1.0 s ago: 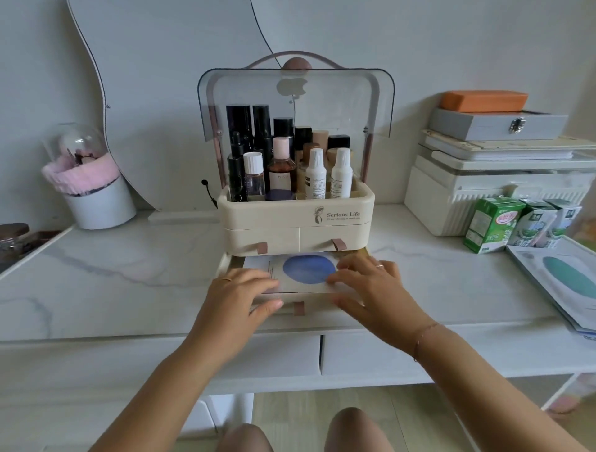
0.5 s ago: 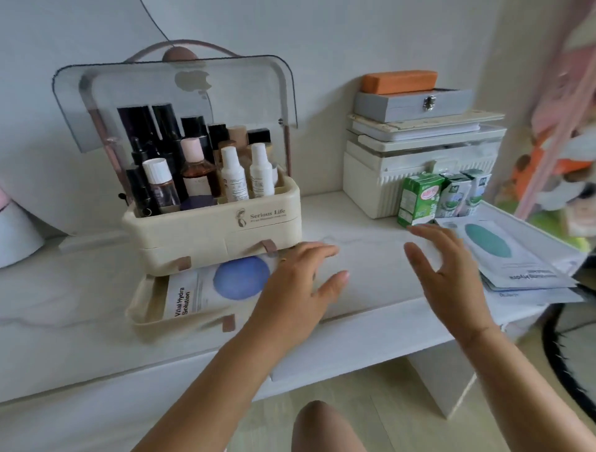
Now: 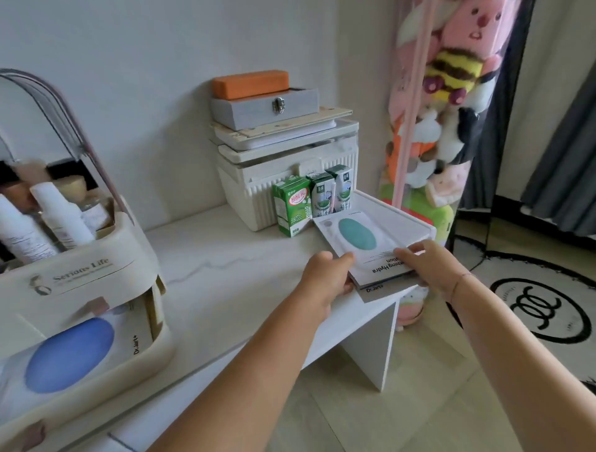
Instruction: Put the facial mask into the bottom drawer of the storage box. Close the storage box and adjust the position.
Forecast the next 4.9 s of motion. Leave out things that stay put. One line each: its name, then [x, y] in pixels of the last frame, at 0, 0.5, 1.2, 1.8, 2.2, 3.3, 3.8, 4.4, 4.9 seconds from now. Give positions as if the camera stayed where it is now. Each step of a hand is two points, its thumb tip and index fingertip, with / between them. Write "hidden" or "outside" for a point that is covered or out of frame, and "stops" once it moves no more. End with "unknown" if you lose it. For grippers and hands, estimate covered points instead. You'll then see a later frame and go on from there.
stack of facial mask packets with green oval: [366, 247] [353, 287] [244, 247] [170, 305] [29, 381] [13, 381] [27, 375] hidden hidden
cream drawer with pink pull tab: [56, 405] [56, 405] [56, 405] [56, 405] [56, 405] [56, 405] [45, 413] [56, 351] [42, 352]
left hand: [354, 255]/[351, 263] [343, 282]/[325, 283] [239, 254]/[227, 234] [97, 297]/[110, 271] outside outside outside outside outside
right hand: [393, 250]/[400, 259] [392, 313]/[371, 292] [263, 266]/[278, 260] [222, 297]/[218, 278] [133, 336]/[154, 301] [59, 389]/[92, 327] [83, 387]/[135, 294] [135, 312]/[133, 280] [130, 304]/[145, 269]

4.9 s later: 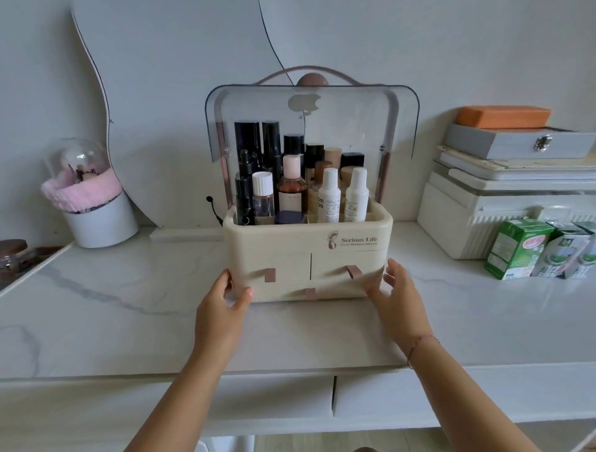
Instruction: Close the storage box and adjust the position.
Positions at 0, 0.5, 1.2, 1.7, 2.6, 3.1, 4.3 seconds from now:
clear storage box lid: [312, 118] [312, 118] [312, 118] [312, 118] [312, 118] [312, 118] [311, 160]
left hand: [249, 288]/[240, 269] [257, 202]/[244, 181] [265, 207]/[248, 183] [268, 202]/[263, 189] [255, 200]/[245, 176] [251, 204]/[242, 186] [266, 223]/[225, 191]
right hand: [366, 281]/[379, 257] [346, 205]/[358, 189] [334, 172]/[341, 154] [330, 168]/[329, 166] [316, 159]/[322, 165] [329, 163]/[326, 152] [364, 221]/[382, 190]

